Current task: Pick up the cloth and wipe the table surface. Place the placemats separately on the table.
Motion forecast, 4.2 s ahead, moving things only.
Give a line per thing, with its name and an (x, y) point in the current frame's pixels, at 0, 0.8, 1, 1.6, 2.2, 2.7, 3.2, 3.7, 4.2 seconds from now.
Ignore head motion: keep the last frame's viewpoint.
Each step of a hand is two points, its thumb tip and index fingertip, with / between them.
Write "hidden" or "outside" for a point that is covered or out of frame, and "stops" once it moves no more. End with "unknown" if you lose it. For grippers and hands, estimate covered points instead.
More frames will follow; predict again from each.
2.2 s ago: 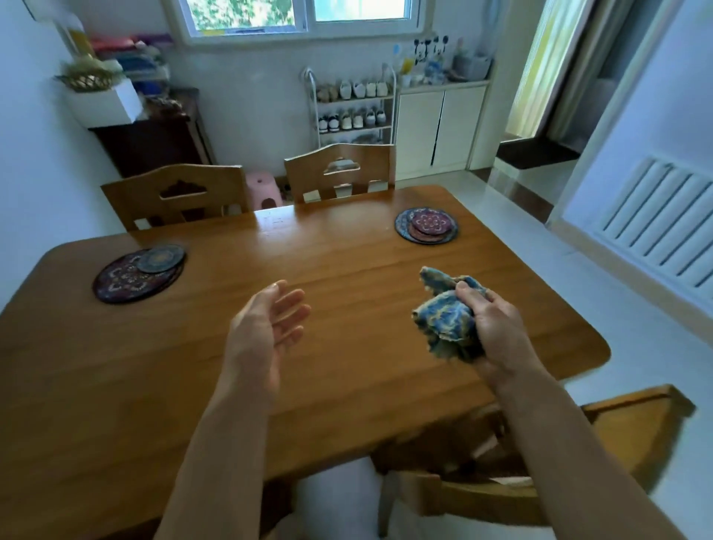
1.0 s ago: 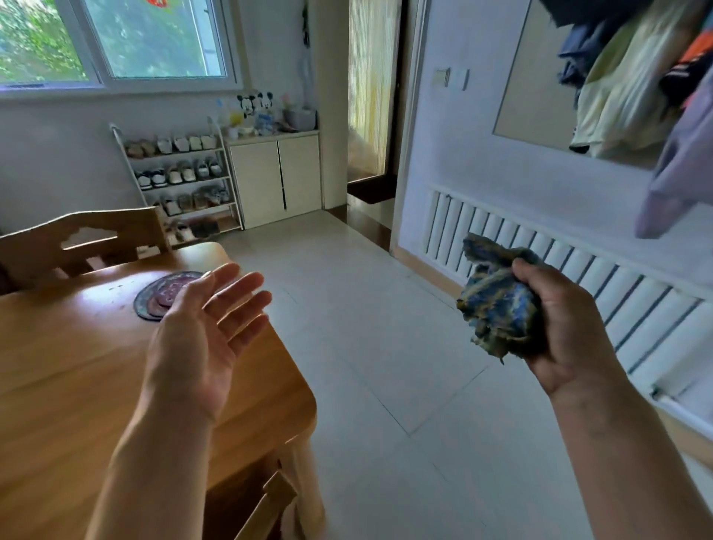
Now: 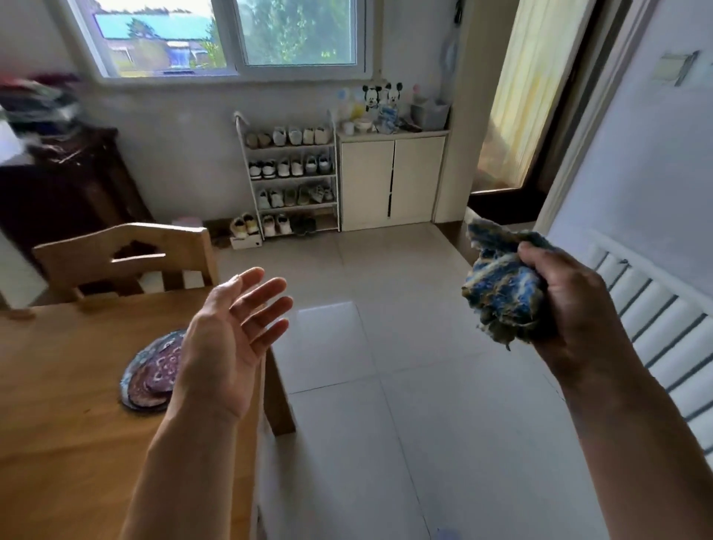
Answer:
blue and yellow cloth: (506, 284) (355, 165) (312, 148) (219, 111) (132, 102) (82, 107) (58, 125) (52, 139) (45, 104)
left hand: (235, 281)/(267, 270) (239, 158)/(249, 158) (208, 143)/(217, 142) (125, 110)/(135, 105) (67, 103)/(73, 100) (20, 99)/(25, 99) (9, 114)/(12, 116) (11, 123)/(14, 126) outside
right hand: (520, 245)/(501, 246) (353, 134)/(349, 132) (307, 120)/(305, 118) (212, 90)/(209, 90) (137, 93)/(122, 94) (82, 103)/(77, 99) (55, 124)/(53, 121) (43, 139)/(39, 138) (1, 102)/outside

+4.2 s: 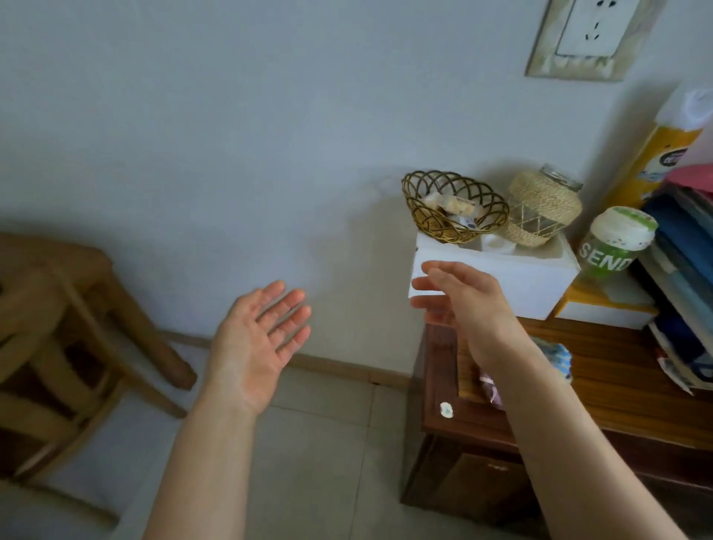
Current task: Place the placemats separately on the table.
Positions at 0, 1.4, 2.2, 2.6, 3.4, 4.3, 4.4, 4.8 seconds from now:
left hand: (262, 290)/(288, 286) outside outside outside outside outside outside outside
right hand: (435, 268)/(422, 265) outside outside outside outside outside outside outside

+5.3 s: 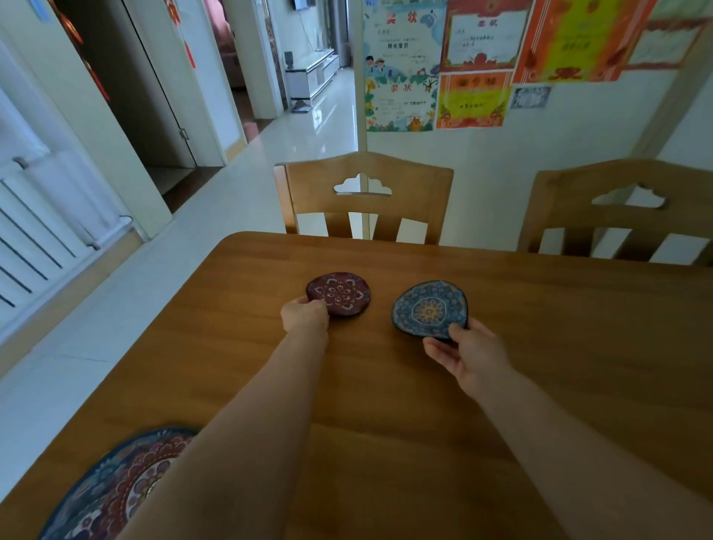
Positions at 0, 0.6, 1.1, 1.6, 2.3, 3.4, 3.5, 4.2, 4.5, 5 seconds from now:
small blue coaster: (430, 310) (636, 332) (683, 323) (693, 328) stops
large red mandala placemat: hidden hidden hidden hidden hidden (683, 503) (629, 482) (561, 470) (534, 458) (503, 434)
left hand: (316, 300)/(301, 300) (496, 336)/(491, 326) (548, 347)/(546, 336) (620, 388)/(626, 379) outside outside/(613, 501) (615, 537)/(568, 489) (548, 521)/(504, 480) (499, 487)/(470, 451) (462, 463)/(447, 442)
right hand: (446, 329)/(449, 317) (660, 356)/(674, 354) outside outside outside outside outside outside (635, 519)/(632, 507) (605, 478)/(612, 467)

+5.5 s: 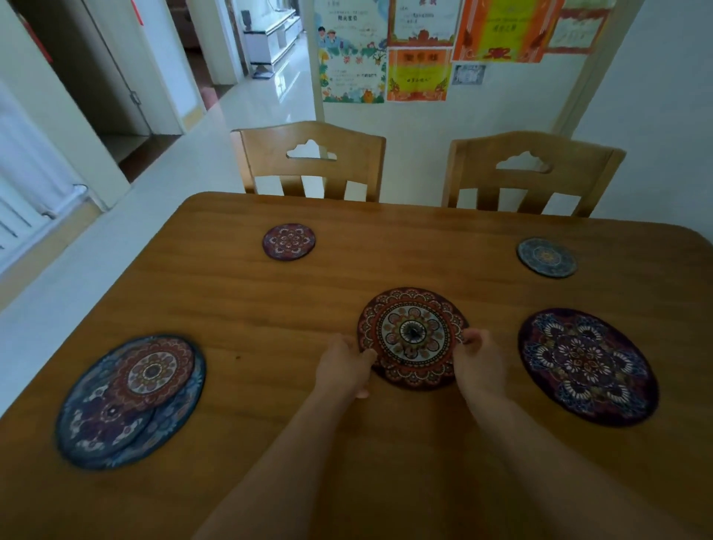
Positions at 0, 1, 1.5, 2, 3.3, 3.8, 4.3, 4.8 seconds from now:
small red mandala coaster: (153, 372) (154, 374) (188, 378) (282, 428) (336, 474) (549, 538) outside outside
small navy and green floral coaster: (108, 414) (119, 418) (132, 430) (189, 493) (193, 507) stops
left hand: (368, 348)/(350, 345) (119, 413)/(86, 382) (118, 415)/(121, 408) (177, 467)/(181, 455) (225, 468)/(227, 439) (440, 509)/(435, 475) (516, 525)/(511, 482) (442, 493)/(438, 448)
right hand: (460, 343)/(461, 332) (139, 388)/(196, 351) (205, 360)/(208, 355) (306, 412)/(303, 412) (360, 458)/(359, 456) outside outside outside/(669, 531)

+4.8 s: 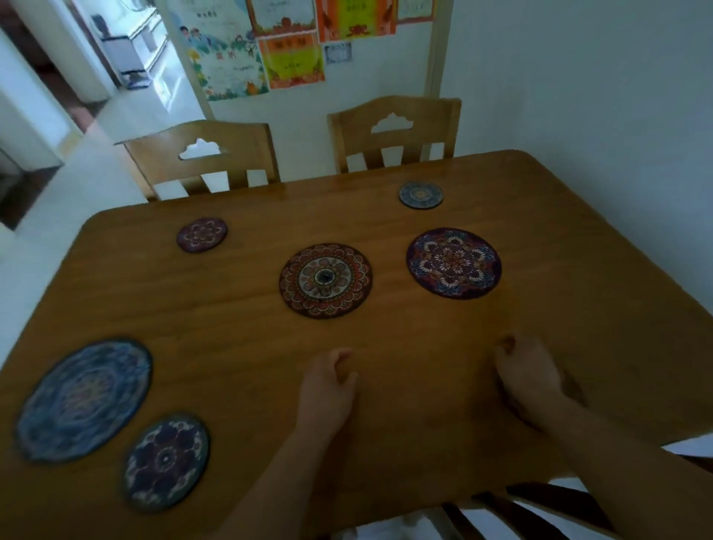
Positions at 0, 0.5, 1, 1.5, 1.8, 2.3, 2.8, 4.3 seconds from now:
large blue mandala placemat: (85, 397) (85, 397) (105, 389) (184, 311) (183, 311) (172, 307) (172, 307) (201, 304)
left hand: (355, 370)/(348, 344) (84, 409)/(56, 399) (32, 394)/(23, 396) (129, 307)/(132, 304) (140, 315)/(127, 303) (204, 329)/(212, 323) (211, 325)/(214, 328) (375, 332)/(362, 314)
right hand: (501, 347)/(501, 343) (205, 352)/(195, 353) (141, 361)/(140, 369) (218, 293)/(223, 296) (231, 301)/(239, 299) (306, 304)/(301, 303) (316, 320)/(325, 319) (479, 301)/(474, 292)

